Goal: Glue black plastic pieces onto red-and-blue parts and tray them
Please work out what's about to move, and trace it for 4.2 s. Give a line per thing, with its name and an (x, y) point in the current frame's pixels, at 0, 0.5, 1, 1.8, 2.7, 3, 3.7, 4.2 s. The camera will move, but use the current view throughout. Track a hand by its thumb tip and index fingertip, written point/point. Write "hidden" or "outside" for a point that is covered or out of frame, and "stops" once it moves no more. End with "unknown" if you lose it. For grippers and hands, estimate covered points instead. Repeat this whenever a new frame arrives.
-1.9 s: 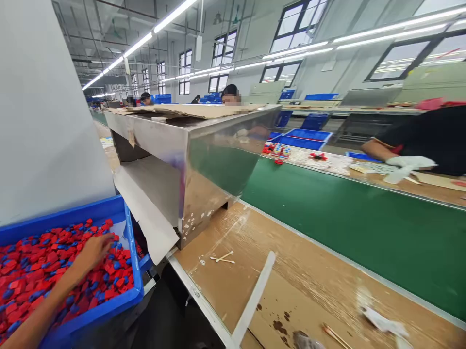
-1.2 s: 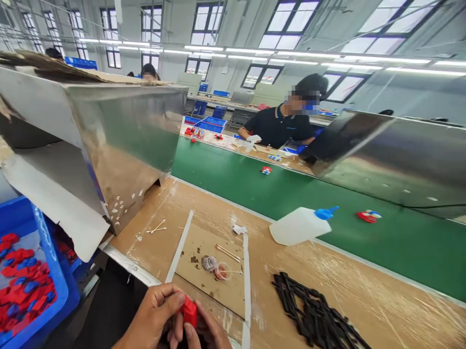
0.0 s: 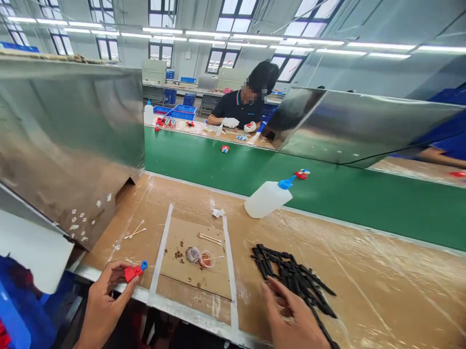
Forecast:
red-and-blue plastic part: (135, 271) (134, 260) (134, 248) stops
black plastic piece: hidden (287, 292) (247, 337) (181, 292) (183, 304) (179, 307) stops
cotton swab: (216, 258) (216, 258) (216, 258) (212, 256) (215, 257) (219, 259) (208, 303) (198, 304)
right hand: (262, 287)/(265, 278) (285, 287)/(278, 282) outside/(267, 343) (214, 257)/(211, 253) (216, 260)/(215, 257) (220, 262)/(220, 259) (209, 300)/(210, 297) (201, 300)/(201, 295)

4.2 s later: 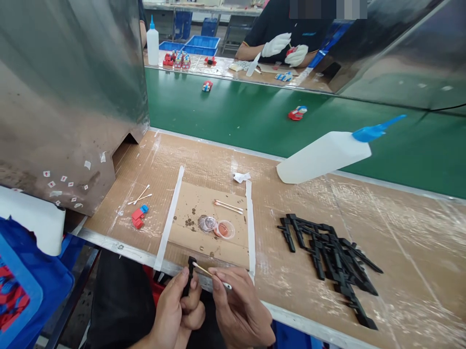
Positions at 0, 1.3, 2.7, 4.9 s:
red-and-blue plastic part: (139, 216) (139, 216) (139, 216) (143, 228)
cotton swab: (213, 276) (211, 278) (213, 275) (233, 227)
left hand: (187, 266)/(193, 288) (187, 267)/(194, 287) (186, 267)/(193, 285) (140, 229)/(145, 213)

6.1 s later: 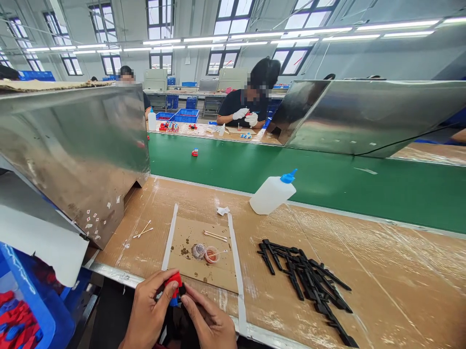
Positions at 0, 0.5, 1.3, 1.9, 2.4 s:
red-and-blue plastic part: (174, 288) (178, 296) (176, 308) (178, 306) (175, 298)
black plastic piece: (182, 292) (187, 300) (185, 312) (176, 321) hidden
left hand: (177, 281)/(180, 271) (172, 303)/(177, 277) (177, 328)/(184, 297) (171, 307)/(180, 291) (178, 312)/(180, 282)
right hand: (183, 297)/(182, 286) (177, 311)/(184, 287) (180, 323)/(178, 299) (179, 333)/(163, 309) (176, 316)/(172, 286)

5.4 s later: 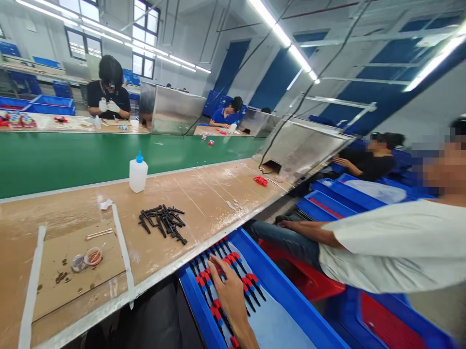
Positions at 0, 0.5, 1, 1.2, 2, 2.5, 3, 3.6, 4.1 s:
cotton swab: (100, 251) (100, 251) (100, 251) (100, 251) (103, 252) (108, 255) (101, 287) (98, 297) (86, 311)
black plastic piece: (179, 238) (184, 242) (92, 332) outside (59, 338) (58, 343) (58, 341) (62, 338) (61, 337)
right hand: (212, 265)/(211, 258) (188, 250)/(190, 246) (96, 327)/(87, 331) (102, 276)/(104, 269) (104, 252)/(109, 249) (108, 253)/(116, 251) (104, 283)/(107, 279) (102, 295)/(100, 293) (95, 308)/(85, 303)

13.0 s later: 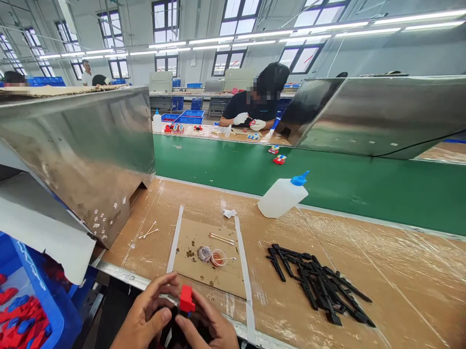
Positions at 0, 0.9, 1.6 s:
red-and-blue plastic part: (186, 301) (173, 296) (187, 314)
left hand: (171, 311)/(179, 283) (174, 307)/(177, 283) (189, 305)/(194, 295)

